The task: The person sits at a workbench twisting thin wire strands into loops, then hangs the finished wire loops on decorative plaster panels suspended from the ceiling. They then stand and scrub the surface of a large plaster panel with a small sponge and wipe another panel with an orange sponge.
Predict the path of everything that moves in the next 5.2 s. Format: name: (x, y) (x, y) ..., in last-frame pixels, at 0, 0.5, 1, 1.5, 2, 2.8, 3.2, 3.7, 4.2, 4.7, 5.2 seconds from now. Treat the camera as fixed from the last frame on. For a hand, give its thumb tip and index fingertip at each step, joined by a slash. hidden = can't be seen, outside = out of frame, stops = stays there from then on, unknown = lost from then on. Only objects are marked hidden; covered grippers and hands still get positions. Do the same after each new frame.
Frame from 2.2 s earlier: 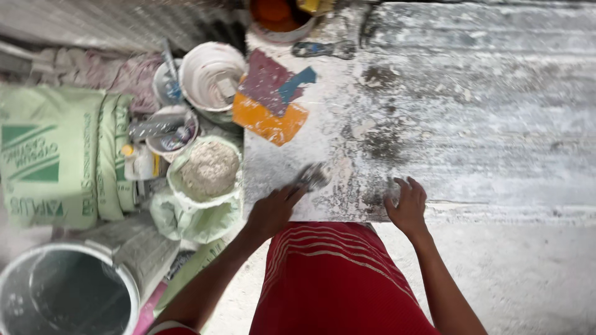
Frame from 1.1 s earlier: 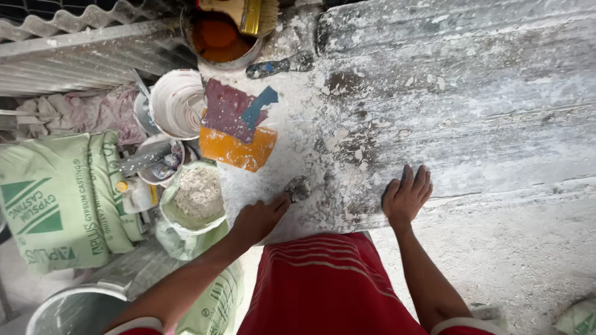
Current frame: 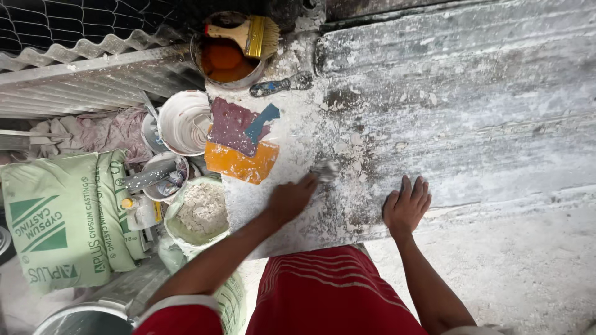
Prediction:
metal putty knife with purple handle: (319, 174) (344, 153) (328, 141) (327, 129) (354, 219) (424, 223) (502, 210) (530, 212) (481, 203) (398, 157) (456, 145)
left hand: (304, 192)/(314, 181) (331, 167)/(336, 160) (313, 157)/(322, 147) (316, 141)/(323, 134) (334, 233)/(349, 223) (413, 236)/(423, 225) (484, 220)/(496, 210) (514, 221)/(529, 211) (472, 218)/(477, 201) (395, 172)/(394, 159) (449, 153)/(458, 144)
right hand: (395, 185)/(408, 168) (397, 186)/(410, 168) (398, 186)/(411, 168) (401, 185)/(415, 168) (448, 195)/(447, 181) (531, 258)/(526, 248) (523, 260)/(514, 249) (540, 290)/(530, 278) (536, 282)/(525, 273) (530, 213)/(536, 203) (507, 201)/(527, 181)

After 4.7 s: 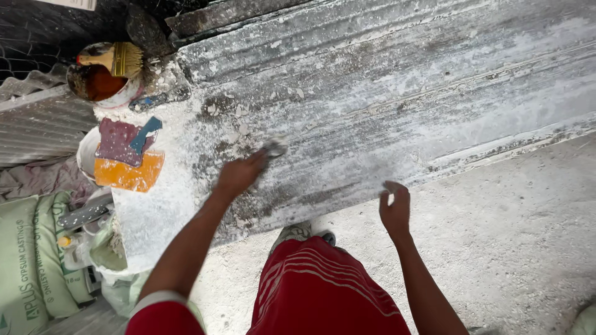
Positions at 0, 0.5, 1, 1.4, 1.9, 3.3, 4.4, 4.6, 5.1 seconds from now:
metal putty knife with purple handle: (268, 152) (310, 132) (332, 123) (363, 114) (469, 82) (529, 62) (405, 165) (333, 202) (447, 172)
left hand: (265, 165)/(267, 154) (304, 139)/(312, 131) (321, 132)/(332, 121) (352, 125)/(361, 117) (462, 94)/(468, 88) (522, 76)/(529, 65) (379, 184)/(402, 172) (310, 214)/(336, 205) (432, 187)/(442, 177)
right hand: (380, 183)/(386, 173) (365, 176)/(378, 155) (375, 172)/(383, 154) (430, 135)/(435, 120) (507, 113)/(518, 96) (515, 115)/(523, 97) (513, 141)/(522, 127) (516, 181)/(522, 169) (451, 190)/(446, 186)

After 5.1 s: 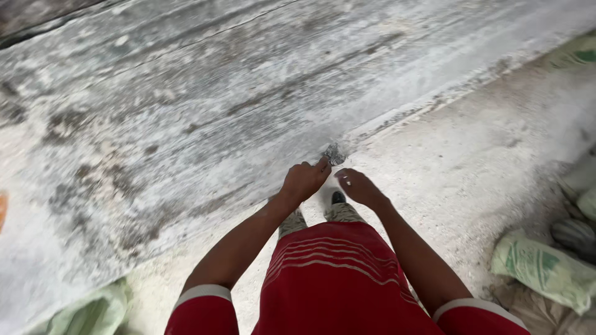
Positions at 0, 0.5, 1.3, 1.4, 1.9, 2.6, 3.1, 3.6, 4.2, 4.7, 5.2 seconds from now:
metal putty knife with purple handle: (330, 157) (380, 138) (430, 113) (423, 113) (324, 154) (304, 159) (351, 137) (402, 110) (427, 101) (468, 80) (497, 68)
left hand: (319, 174)/(327, 163) (378, 150)/(377, 142) (422, 124)/(426, 115) (413, 123)/(422, 113) (310, 174)/(322, 159) (284, 180)/(296, 169) (338, 162)/(348, 147) (399, 121)/(402, 109) (420, 114)/(426, 105) (461, 92)/(467, 83) (495, 80)/(500, 69)
right hand: (334, 175)/(332, 171) (361, 185)/(358, 182) (419, 149)/(412, 145) (427, 137)/(419, 135) (434, 107)/(430, 103) (420, 105)/(425, 104) (410, 111)/(425, 105) (414, 111)/(433, 104) (434, 116)/(434, 102) (493, 100)/(478, 95) (523, 78)/(510, 75)

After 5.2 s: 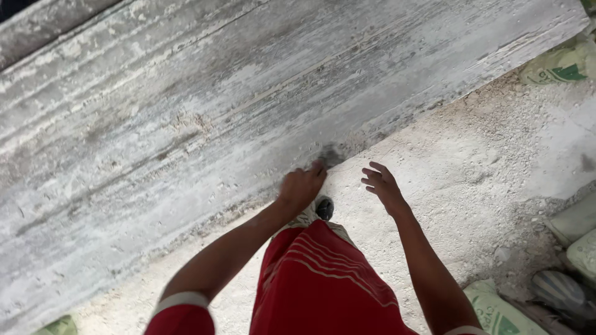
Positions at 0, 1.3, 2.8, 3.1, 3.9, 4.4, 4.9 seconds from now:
metal putty knife with purple handle: (324, 160) (462, 90) (559, 27) (569, 22) (345, 170) (311, 174) (189, 167)
left hand: (322, 175)/(328, 161) (445, 113)/(452, 101) (546, 45)/(550, 35) (563, 40)/(568, 27) (359, 176)/(344, 172) (316, 196)/(307, 187) (199, 183)/(187, 169)
right hand: (364, 167)/(365, 155) (463, 105)/(461, 100) (569, 32)/(529, 46) (573, 28)/(531, 41) (451, 55)/(443, 48) (364, 128)/(365, 131) (357, 123)/(356, 111)

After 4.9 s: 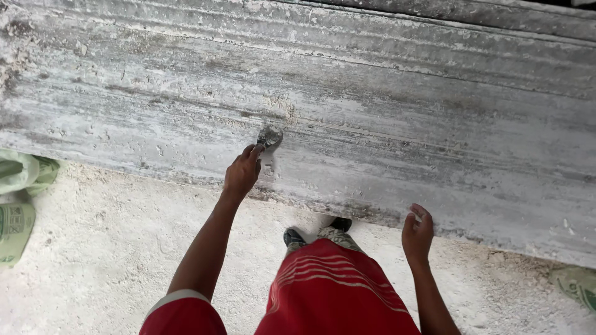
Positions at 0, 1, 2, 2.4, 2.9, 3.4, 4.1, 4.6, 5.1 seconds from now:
metal putty knife with purple handle: (264, 141) (276, 124) (328, 134) (336, 135) (369, 140) (484, 155) (579, 169) outside outside
left hand: (261, 158)/(262, 142) (255, 129)/(279, 124) (298, 137)/(318, 134) (327, 141)/(344, 132) (350, 143)/(369, 139) (462, 159)/(480, 153) (573, 173)/(579, 165) (584, 181)/outside (571, 189)/outside
right hand: (410, 208)/(415, 199) (406, 192)/(430, 178) (404, 194)/(432, 179) (404, 197)/(432, 182) (404, 198)/(431, 183) (430, 212)/(448, 194) (593, 210)/outside stops

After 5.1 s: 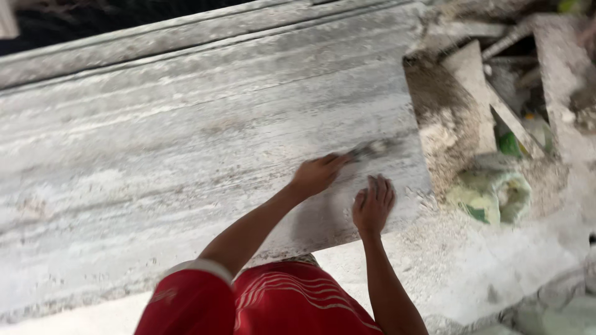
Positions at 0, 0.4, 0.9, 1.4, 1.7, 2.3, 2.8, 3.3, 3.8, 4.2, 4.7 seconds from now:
metal putty knife with purple handle: (355, 154) (179, 269) outside outside outside outside outside outside outside outside outside
left hand: (337, 170)/(350, 153) (187, 283)/(177, 274) outside outside outside outside outside outside outside outside outside
right hand: (362, 186)/(371, 171) (348, 185)/(348, 177) (125, 288)/(121, 275) outside outside outside outside outside outside outside outside

